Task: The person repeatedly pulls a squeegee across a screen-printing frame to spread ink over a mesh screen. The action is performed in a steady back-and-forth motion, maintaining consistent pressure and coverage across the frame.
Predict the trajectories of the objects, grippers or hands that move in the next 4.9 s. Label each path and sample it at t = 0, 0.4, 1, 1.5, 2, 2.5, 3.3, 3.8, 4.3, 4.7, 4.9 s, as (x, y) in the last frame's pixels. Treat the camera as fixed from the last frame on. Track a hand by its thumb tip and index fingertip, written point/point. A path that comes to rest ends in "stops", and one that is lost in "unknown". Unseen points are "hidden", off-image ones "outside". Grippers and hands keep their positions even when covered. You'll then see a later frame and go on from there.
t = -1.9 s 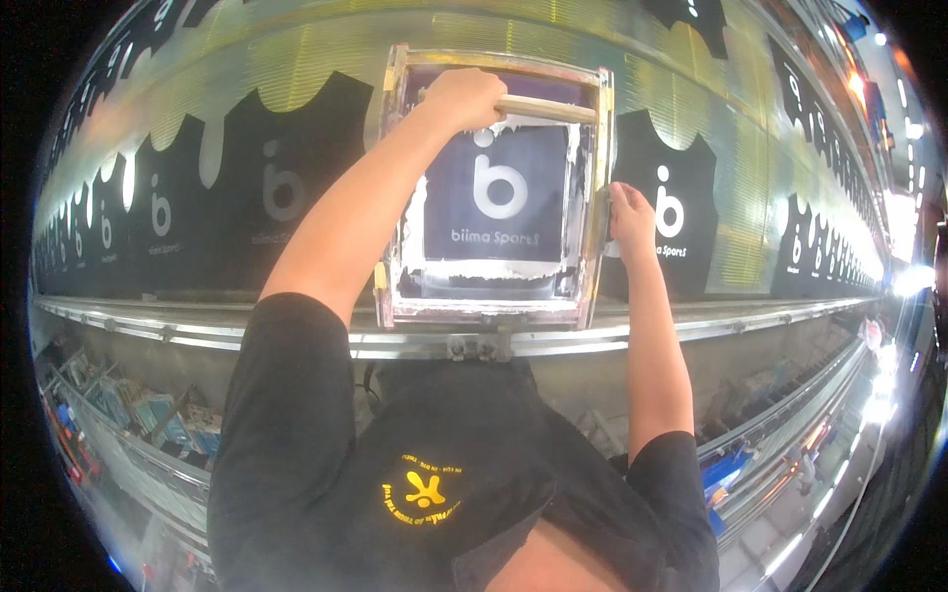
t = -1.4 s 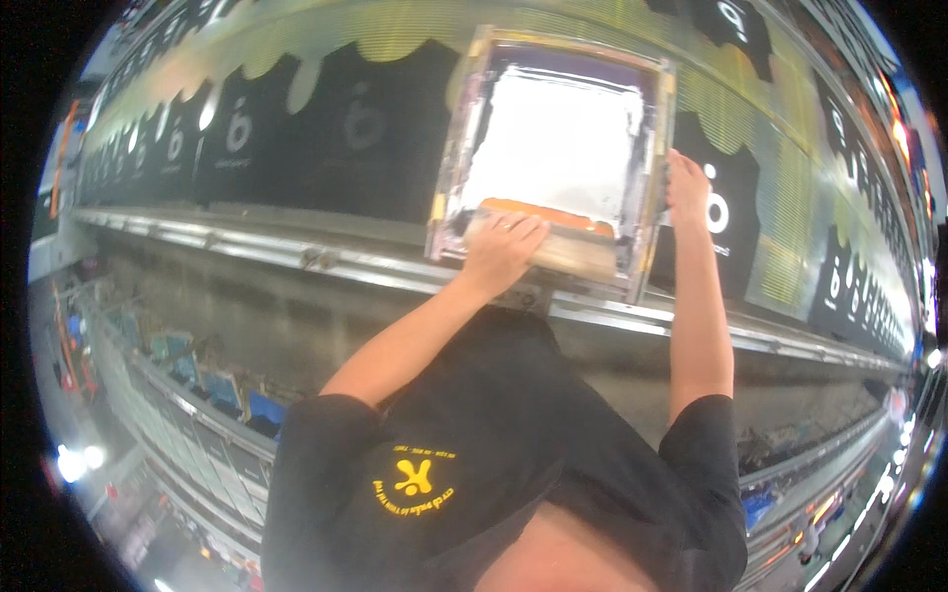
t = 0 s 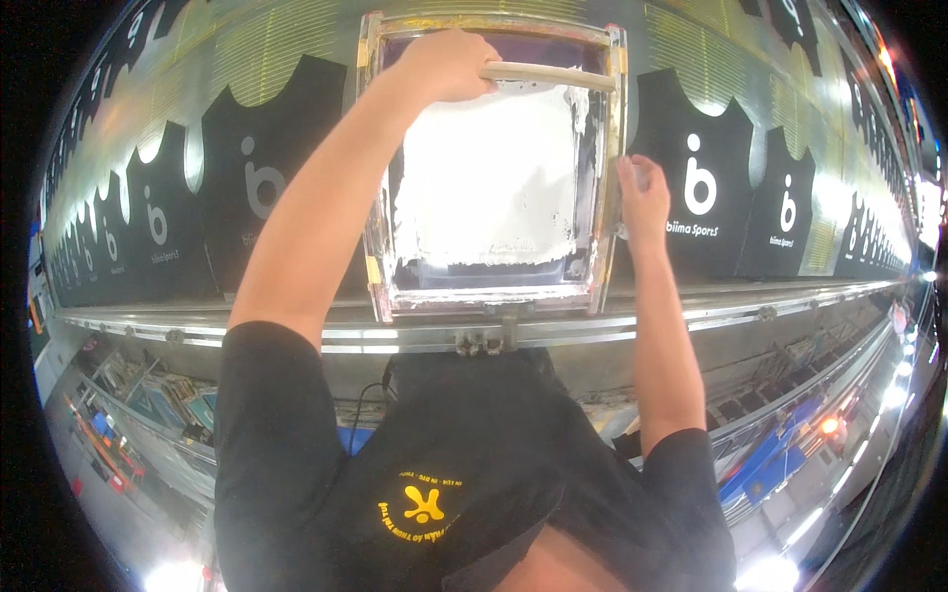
screen-printing frame: (492, 170) (482, 167) (482, 167) (482, 167) (482, 167) (482, 167) (482, 167) (482, 167) (481, 168) (472, 180) (443, 172)
wooden squeegee with orange blade: (521, 74) (497, 74) (481, 259) (494, 85) (490, 259) (491, 86) (487, 267) (502, 193) (488, 95) (486, 276) (457, 271)
left hand: (490, 82)/(487, 70) (465, 91)/(431, 77) (449, 278)/(430, 254) (463, 102)/(434, 95) (443, 275)/(438, 247) (459, 104)/(425, 101) (438, 286)/(432, 254) (469, 206)/(469, 197) (483, 108)/(472, 96) (472, 291)/(481, 260) (427, 291)/(444, 257)
right hand: (620, 162)/(638, 157) (540, 96)/(552, 82) (533, 267)/(534, 254) (539, 98)/(558, 90) (547, 264)/(544, 253) (540, 103)/(555, 97) (528, 274)/(539, 259) (637, 164)/(644, 162) (629, 144)/(628, 148) (631, 127)/(630, 128) (622, 114)/(621, 115)

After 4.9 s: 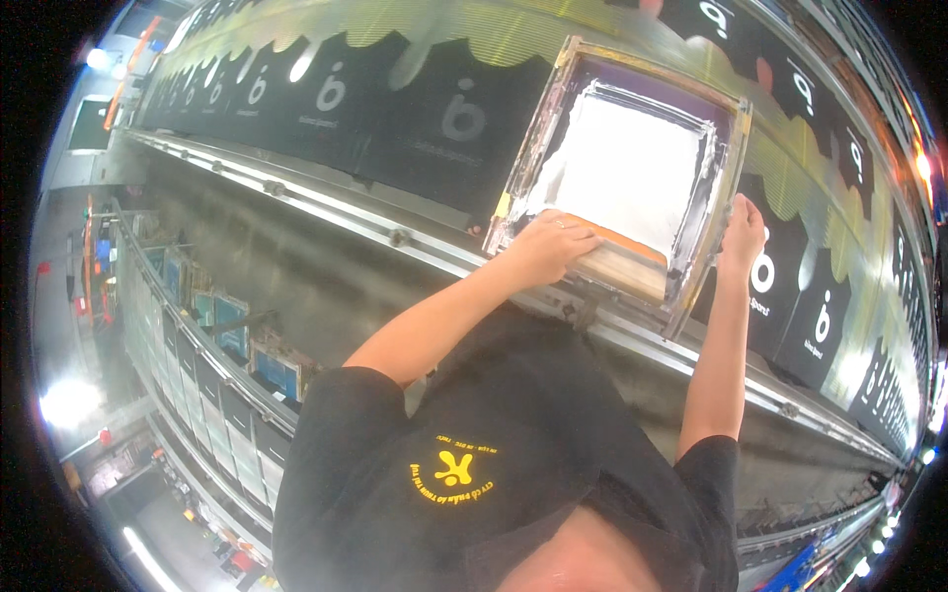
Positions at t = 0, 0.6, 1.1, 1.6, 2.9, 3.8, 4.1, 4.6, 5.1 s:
screen-printing frame: (622, 181) (466, 115) (461, 142) (444, 113) (444, 113) (444, 113) (444, 113) (444, 113) (474, 130)
wooden squeegee with orange blade: (600, 255) (441, 191) (502, 78) (488, 72) (477, 101) (493, 59) (479, 90) (431, 183) (474, 87)
left hand: (568, 261)/(596, 239) (405, 193)/(432, 170) (471, 81)/(475, 74) (460, 77)/(447, 66) (450, 105)/(440, 96) (470, 65)/(451, 60) (453, 95)/(442, 86) (403, 186)/(411, 170) (454, 94)/(458, 88)
right hand: (739, 196)/(736, 199) (579, 140)/(586, 145) (569, 163)/(582, 169) (512, 90)/(534, 89) (499, 114)/(519, 113) (517, 75)/(535, 75) (500, 105)/(522, 106) (455, 177)/(489, 170) (579, 142)/(595, 153)

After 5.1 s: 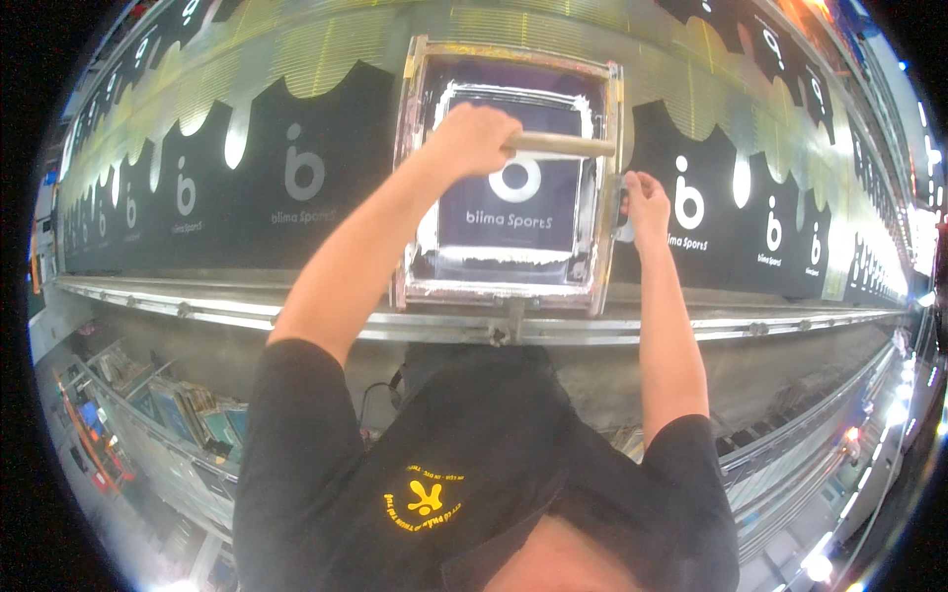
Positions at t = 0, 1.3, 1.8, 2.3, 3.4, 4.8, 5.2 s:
screen-printing frame: (510, 175) (357, 173) (324, 180) (293, 176) stops
wooden squeegee with orange blade: (530, 142) (349, 263) (310, 222) (329, 97) (305, 135) (319, 99) (305, 229)
left hand: (508, 154)/(507, 143) (331, 275)/(345, 253) (286, 228)/(303, 215) (299, 112)/(288, 110) (285, 151)/(271, 147) (303, 112)/(287, 108) (278, 240)/(277, 230)
right hand: (629, 173)/(635, 174) (477, 150)/(481, 150) (421, 160)/(439, 160) (367, 102)/(405, 88) (325, 143)/(349, 134) (335, 109)/(364, 96) (334, 232)/(342, 227)

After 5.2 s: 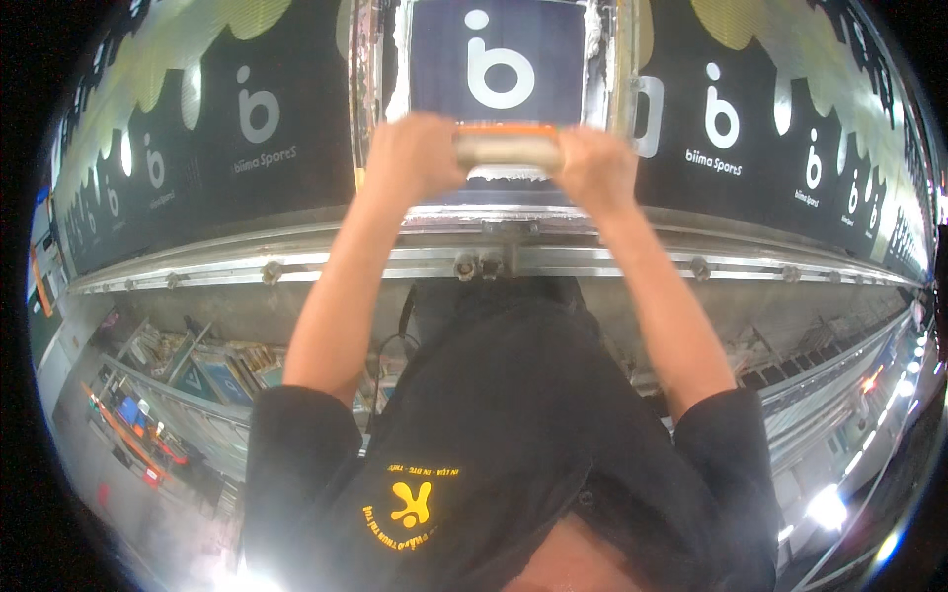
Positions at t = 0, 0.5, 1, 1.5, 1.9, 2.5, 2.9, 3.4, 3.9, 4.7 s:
screen-printing frame: (496, 77) (496, 77) (492, 75) (480, 89) (335, 94) (284, 116) (259, 120) stops
wooden squeegee with orange blade: (501, 148) (502, 159) outside (488, 196) (349, 195) (264, 98) (273, 24) (260, 140) (235, 106) (262, 203)
left hand: (456, 162)/(447, 149) (464, 169)/(481, 160) (488, 5)/outside (468, 210)/(481, 180) (319, 213)/(331, 180) (233, 118)/(245, 111) (240, 56)/(223, 57) (238, 161)/(232, 141) (216, 131)/(204, 131) (233, 221)/(232, 207)
right hand: (545, 155)/(562, 150) (659, 106)/(663, 106) (652, 75)/(649, 80) (657, 46)/(654, 50) (488, 41)/(496, 40) (393, 77)/(415, 69) (287, 27)/outside (291, 138)/(301, 132) (259, 114)/(277, 93) (308, 201)/(293, 190)

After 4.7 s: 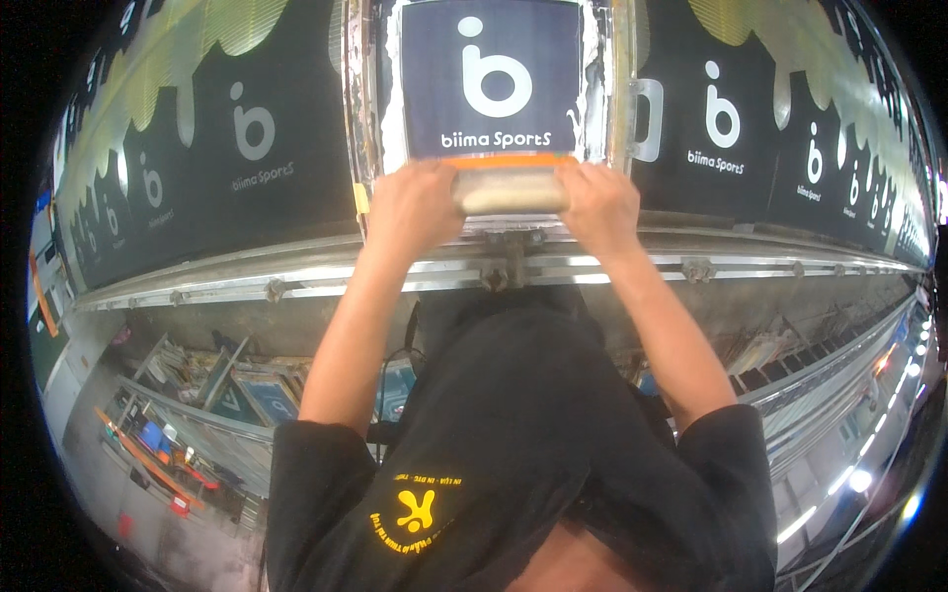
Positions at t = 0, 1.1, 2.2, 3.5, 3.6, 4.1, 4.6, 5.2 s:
screen-printing frame: (493, 92) (493, 92) (500, 92) (277, 111) (284, 124) (247, 148) stops
wooden squeegee with orange blade: (504, 185) (504, 117) outside (261, 184) (256, 134) (257, 60) (267, 123) (256, 135)
left hand: (447, 202)/(445, 185) (464, 132)/(447, 116) (487, 16)/(480, 7) (238, 202)/(248, 178) (238, 155)/(243, 144) (238, 86)/(224, 90) (248, 146)/(238, 133) (241, 162)/(230, 158)
right hand: (567, 190)/(560, 177) (555, 129)/(568, 116) (651, 73)/(645, 82) (370, 66)/(390, 57) (373, 81)/(394, 73) (276, 50)/(315, 10) (301, 125)/(305, 107) (280, 141)/(293, 125)

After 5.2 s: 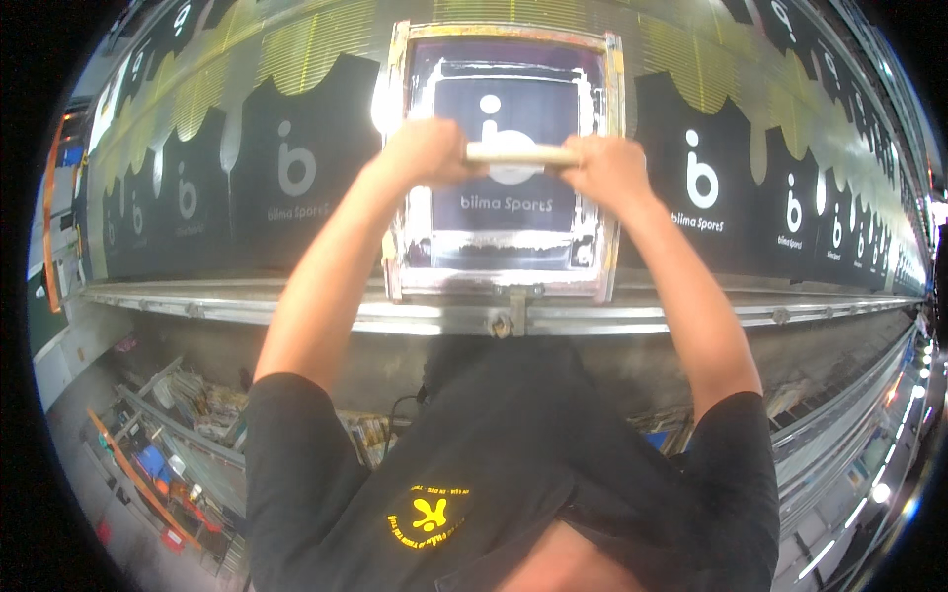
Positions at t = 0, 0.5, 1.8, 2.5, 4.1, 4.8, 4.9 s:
screen-printing frame: (505, 160) (505, 160) (505, 160) (505, 160) (319, 168) (285, 183) (288, 185)
wooden squeegee with orange blade: (514, 154) (515, 93) (514, 136) (514, 223) (319, 259) (225, 184) (232, 181)
left hand: (483, 175)/(449, 165) (484, 107)/(464, 91) (480, 148)/(463, 133) (481, 230)/(491, 219) (306, 267)/(313, 243) (235, 210)/(229, 216) (241, 208)/(234, 215)
right hand: (552, 171)/(569, 162) (546, 107)/(563, 97) (545, 151)/(567, 141) (647, 170)/(653, 170) (430, 127)/(441, 123) (411, 136)/(434, 129) (410, 138)/(434, 131)

